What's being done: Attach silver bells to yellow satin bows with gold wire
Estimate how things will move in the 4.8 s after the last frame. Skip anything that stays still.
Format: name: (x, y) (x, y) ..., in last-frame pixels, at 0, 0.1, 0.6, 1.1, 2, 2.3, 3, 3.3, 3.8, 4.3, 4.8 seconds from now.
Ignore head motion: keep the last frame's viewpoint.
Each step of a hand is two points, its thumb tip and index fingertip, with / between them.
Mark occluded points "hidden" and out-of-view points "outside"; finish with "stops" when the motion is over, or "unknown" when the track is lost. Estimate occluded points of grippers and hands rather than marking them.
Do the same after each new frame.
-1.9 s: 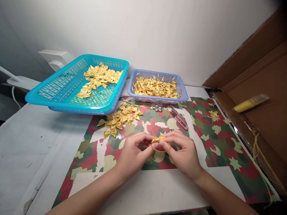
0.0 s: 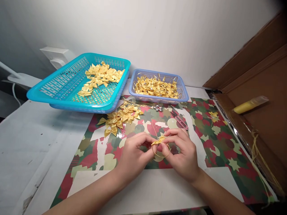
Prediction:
yellow satin bow with silver bell and gold wire loop: (158, 141) (158, 141) (158, 142) (156, 148) (153, 139) (153, 137) (155, 151) (165, 167) (163, 151) (164, 158) (158, 144)
left hand: (157, 146)/(157, 148) (157, 146)/(157, 148) (154, 145)/(156, 147) (151, 150)/(153, 153) (147, 142)/(149, 143) (151, 139)/(148, 141) (155, 151)/(152, 152) (166, 166)/(162, 166) (163, 150)/(158, 152) (165, 159)/(160, 161) (158, 142)/(149, 149)
right hand: (164, 143)/(162, 145) (165, 144)/(162, 147) (162, 150)/(158, 150) (161, 145)/(161, 153) (194, 154)/(189, 159) (199, 168)/(194, 175) (169, 133)/(170, 139) (161, 134)/(162, 139) (176, 131)/(174, 133) (174, 130)/(171, 133) (175, 136)/(171, 140)

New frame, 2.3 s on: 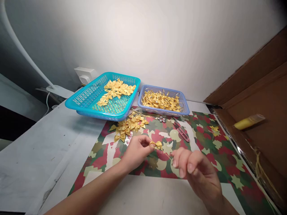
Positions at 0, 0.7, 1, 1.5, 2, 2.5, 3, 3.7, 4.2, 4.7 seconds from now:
yellow satin bow with silver bell and gold wire loop: (157, 145) (159, 155) (167, 171) (165, 157) (167, 163) (161, 150) (161, 151) (163, 154) (163, 155) (163, 157)
left hand: (155, 146)/(153, 148) (159, 154)/(157, 156) (168, 169)/(165, 171) (166, 155)/(161, 158) (167, 163)/(163, 165) (161, 148)/(154, 155) (163, 151)/(156, 156) (163, 154)/(159, 158) (163, 155)/(160, 159) (162, 157)/(159, 160)
right hand: (194, 170)/(190, 175) (171, 142)/(172, 147) (164, 142)/(165, 148) (178, 140)/(176, 143) (176, 140)/(173, 142) (176, 145)/(173, 148) (171, 157)/(166, 160) (173, 159)/(168, 161) (173, 160)/(169, 162) (172, 161)/(169, 164)

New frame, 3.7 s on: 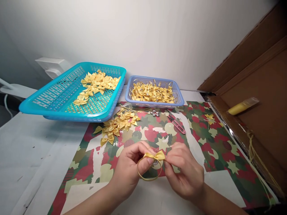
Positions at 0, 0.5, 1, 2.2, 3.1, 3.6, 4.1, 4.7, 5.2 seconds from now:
yellow satin bow with silver bell and gold wire loop: (157, 156) (157, 158) (157, 159) (157, 158) (159, 160) (158, 162) (158, 164) (160, 178) (159, 180)
left hand: (157, 158)/(152, 162) (157, 159)/(153, 163) (156, 161)/(153, 165) (160, 158)/(153, 164) (157, 162)/(152, 165) (157, 164)/(150, 165) (158, 164)/(150, 167) (159, 178)/(152, 178) (157, 179)/(151, 178)
right hand: (169, 161)/(163, 166) (169, 161)/(164, 166) (168, 163)/(164, 168) (166, 158)/(162, 163) (167, 157)/(161, 163) (163, 155)/(160, 162) (166, 156)/(160, 165) (169, 170)/(160, 177) (164, 173)/(160, 178)

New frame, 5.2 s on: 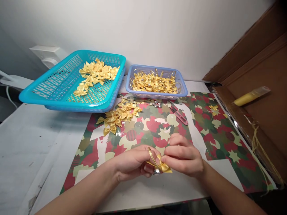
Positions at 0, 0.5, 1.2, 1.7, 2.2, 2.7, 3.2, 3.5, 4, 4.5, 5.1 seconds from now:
yellow satin bow with silver bell and gold wire loop: (161, 167) (159, 149) (159, 148) (159, 148) (159, 148) (159, 148) (158, 145) (157, 143) (157, 142) (157, 144) (159, 146)
left hand: (159, 166)/(152, 165) (158, 146)/(149, 152) (159, 144)/(153, 150) (159, 146)/(153, 152) (161, 145)/(154, 151) (160, 145)/(153, 151) (160, 142)/(152, 149) (158, 141)/(150, 147) (158, 140)/(151, 147) (157, 141)/(150, 149) (158, 144)/(153, 151)
right hand: (166, 161)/(162, 165) (170, 149)/(162, 153) (170, 148)/(164, 153) (171, 149)/(163, 154) (171, 150)/(163, 154) (171, 149)/(164, 153) (168, 149)/(162, 152) (167, 148)/(160, 150) (167, 145)/(160, 149) (168, 147)/(162, 151) (170, 149)/(163, 153)

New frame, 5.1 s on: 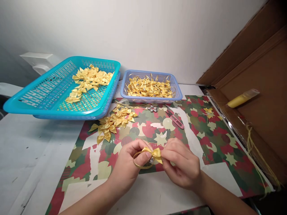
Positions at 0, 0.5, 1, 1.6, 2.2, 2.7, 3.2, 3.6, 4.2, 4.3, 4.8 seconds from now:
yellow satin bow with silver bell and gold wire loop: (154, 154) (152, 151) (151, 152) (151, 150) (151, 148) (151, 147) (149, 145) (145, 140) (151, 150) (152, 151) (150, 148)
left hand: (153, 151)/(148, 159) (153, 149)/(146, 156) (153, 150)/(146, 157) (151, 150)/(148, 156) (150, 150)/(147, 154) (150, 146)/(148, 152) (148, 144)/(147, 148) (144, 140)/(142, 144) (152, 151)/(152, 154) (153, 152)/(151, 155) (150, 149)/(150, 152)
right hand: (166, 156)/(158, 162) (163, 156)/(156, 158) (160, 151)/(155, 157) (153, 150)/(154, 155) (152, 148)/(151, 153) (154, 149)/(153, 152) (151, 154)/(154, 158) (165, 145)/(158, 148) (156, 152)/(153, 154) (156, 150)/(154, 154) (158, 148)/(152, 151)

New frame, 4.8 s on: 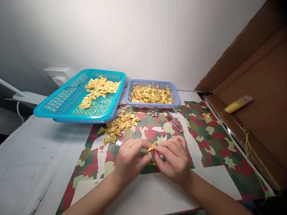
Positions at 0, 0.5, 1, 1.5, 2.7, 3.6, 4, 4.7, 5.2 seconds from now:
left hand: (152, 149)/(151, 152) (152, 147)/(150, 151) (153, 144)/(148, 147) (152, 143)/(148, 146) (152, 146)/(150, 150) (152, 145)/(149, 149) (151, 146)/(149, 149) (150, 146)/(149, 150) (152, 145)/(148, 148)
right hand: (159, 149)/(154, 151) (159, 150)/(155, 154) (163, 141)/(163, 145) (161, 141)/(161, 146) (162, 148)/(161, 151) (171, 145)/(169, 149) (167, 138)/(166, 142) (181, 137)/(180, 142) (186, 136)/(184, 139)

